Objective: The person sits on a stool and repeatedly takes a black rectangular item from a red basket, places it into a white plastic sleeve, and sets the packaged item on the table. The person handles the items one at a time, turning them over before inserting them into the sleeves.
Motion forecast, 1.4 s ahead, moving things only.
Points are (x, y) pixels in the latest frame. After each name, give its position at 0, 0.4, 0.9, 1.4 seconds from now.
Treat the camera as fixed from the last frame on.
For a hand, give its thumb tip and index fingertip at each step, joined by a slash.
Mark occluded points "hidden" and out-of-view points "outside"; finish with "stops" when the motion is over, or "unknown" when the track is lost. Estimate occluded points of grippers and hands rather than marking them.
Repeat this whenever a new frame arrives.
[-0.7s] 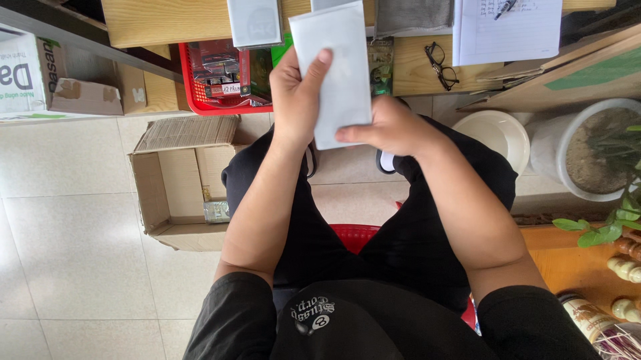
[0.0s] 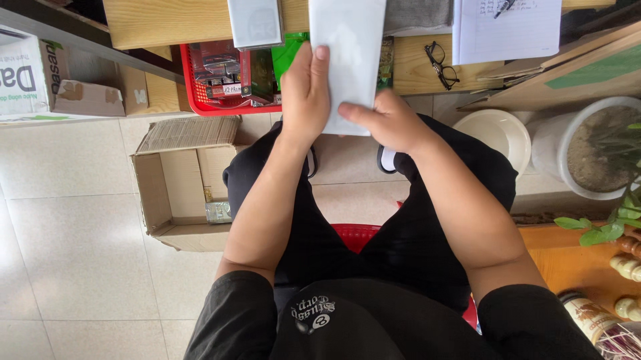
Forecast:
white plastic sleeve with item: (346, 60) (385, 87) (381, 90) (311, 52)
left hand: (319, 54)/(320, 80) (363, 83)/(347, 99) (360, 82)/(341, 103) (283, 39)/(290, 71)
right hand: (343, 113)/(331, 106) (414, 47)/(408, 75) (425, 40)/(427, 71) (342, 102)/(344, 121)

